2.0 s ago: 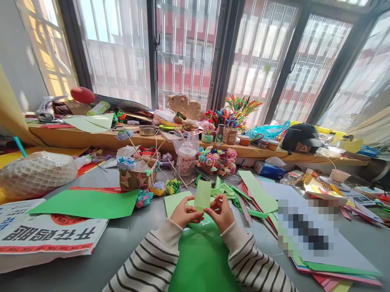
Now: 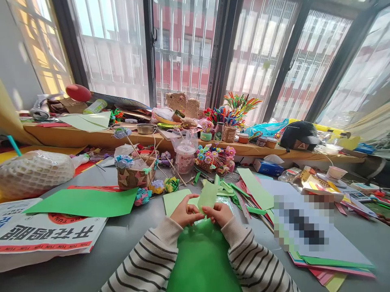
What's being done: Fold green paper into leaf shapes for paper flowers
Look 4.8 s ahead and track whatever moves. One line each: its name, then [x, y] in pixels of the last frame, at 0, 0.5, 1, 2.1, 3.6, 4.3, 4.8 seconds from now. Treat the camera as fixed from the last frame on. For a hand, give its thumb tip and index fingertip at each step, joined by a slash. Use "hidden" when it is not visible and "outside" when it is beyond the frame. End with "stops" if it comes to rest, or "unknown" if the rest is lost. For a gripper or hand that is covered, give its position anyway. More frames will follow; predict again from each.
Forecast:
small folded light green paper: [208, 196] [207, 196] [206, 198] [203, 218] [201, 219] [202, 225] [201, 223]
left hand: [205, 216]/[199, 198] [206, 216]/[199, 201] [205, 217]/[198, 201] [201, 205]/[199, 211] [199, 201]/[196, 210] [203, 205]/[200, 213] [204, 210]/[204, 213]
right hand: [203, 207]/[206, 215] [203, 209]/[211, 218] [215, 196]/[217, 206] [208, 203]/[206, 201] [207, 207]/[200, 204] [205, 206]/[206, 212] [205, 205]/[207, 210]

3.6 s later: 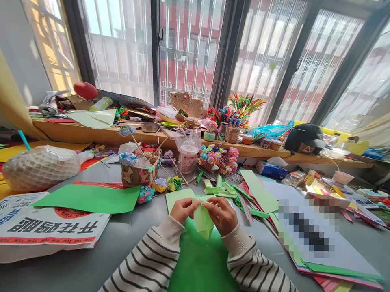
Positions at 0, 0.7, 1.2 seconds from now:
left hand: [202, 202]/[198, 210] [206, 206]/[202, 213] [207, 210]/[207, 214]
right hand: [210, 207]/[203, 204] [208, 207]/[209, 213] [208, 206]/[209, 210]

